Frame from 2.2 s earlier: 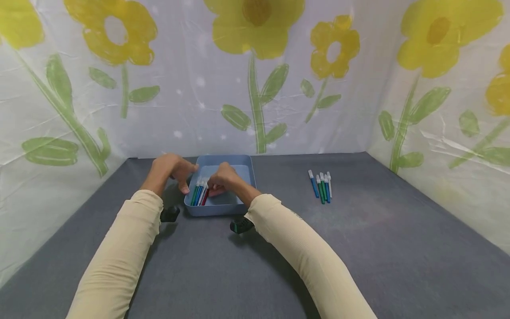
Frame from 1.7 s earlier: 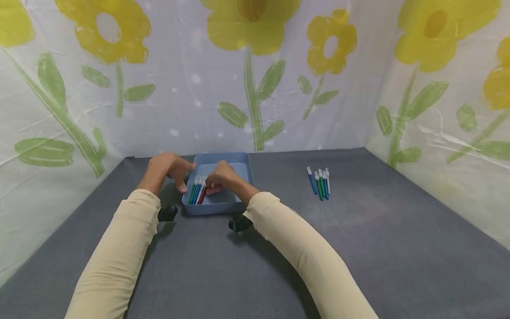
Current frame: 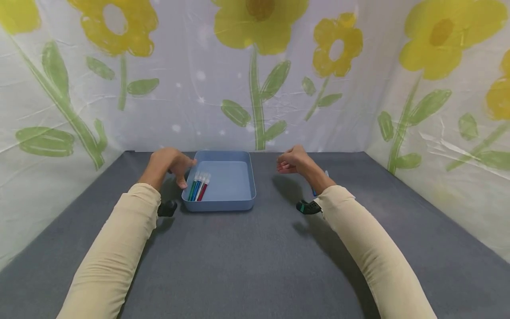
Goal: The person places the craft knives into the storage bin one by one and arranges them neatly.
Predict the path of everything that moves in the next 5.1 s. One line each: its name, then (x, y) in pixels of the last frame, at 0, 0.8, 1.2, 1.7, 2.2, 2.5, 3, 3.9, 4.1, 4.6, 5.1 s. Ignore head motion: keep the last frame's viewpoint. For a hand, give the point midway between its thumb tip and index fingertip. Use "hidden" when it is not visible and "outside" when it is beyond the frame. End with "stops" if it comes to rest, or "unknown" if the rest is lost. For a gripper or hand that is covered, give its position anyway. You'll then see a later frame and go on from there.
light blue craft knife: (313, 181) (313, 181) (313, 181) (309, 184) (310, 184) (309, 177) (307, 176) (287, 172) (282, 171) (264, 171) (242, 175)
right hand: (273, 162) (308, 170) (306, 171) (301, 173) (300, 173) (301, 169) (297, 166) (278, 161) (273, 159) (256, 159) (233, 164)

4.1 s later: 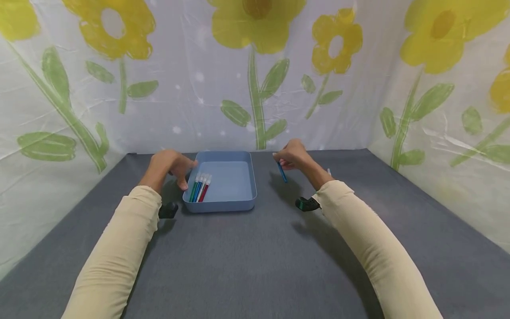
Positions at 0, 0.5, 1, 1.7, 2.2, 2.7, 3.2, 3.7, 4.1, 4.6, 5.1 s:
light blue craft knife: (281, 170) (263, 171) (242, 176) (215, 189) (209, 192) stops
right hand: (273, 159) (256, 159) (233, 164) (210, 179) (206, 181) (207, 176) (212, 162) (241, 164) (266, 162) (298, 166) (313, 174)

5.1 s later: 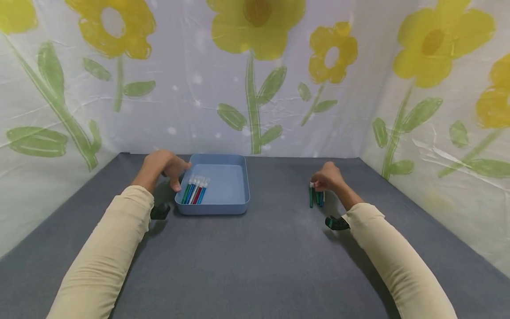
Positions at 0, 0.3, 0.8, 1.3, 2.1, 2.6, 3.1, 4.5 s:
green craft knife: (312, 195) (310, 195) (311, 195) (309, 189) (292, 185) (278, 184) (261, 184) (207, 195)
right hand: (308, 180) (307, 182) (302, 183) (299, 176) (283, 173) (267, 174) (251, 172) (206, 184)

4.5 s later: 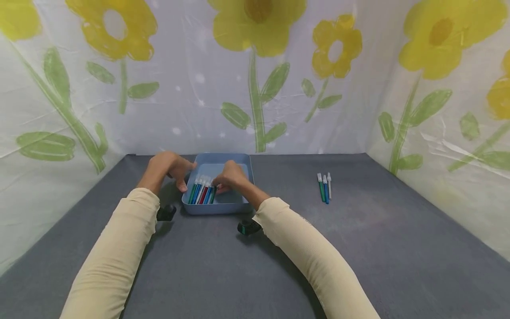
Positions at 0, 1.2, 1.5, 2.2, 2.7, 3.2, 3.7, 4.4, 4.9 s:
right hand: (211, 184) (213, 172) (222, 166) (271, 146) (298, 145) (310, 154) (311, 167) (311, 175) (309, 175)

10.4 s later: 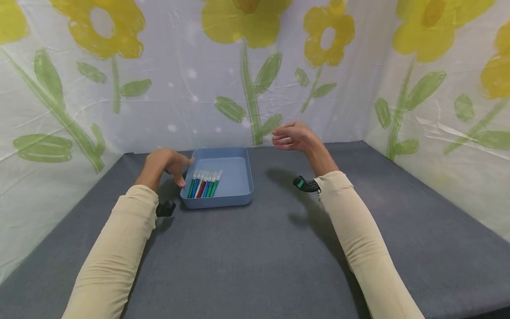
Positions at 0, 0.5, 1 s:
right hand: (268, 133) (297, 135) (307, 144)

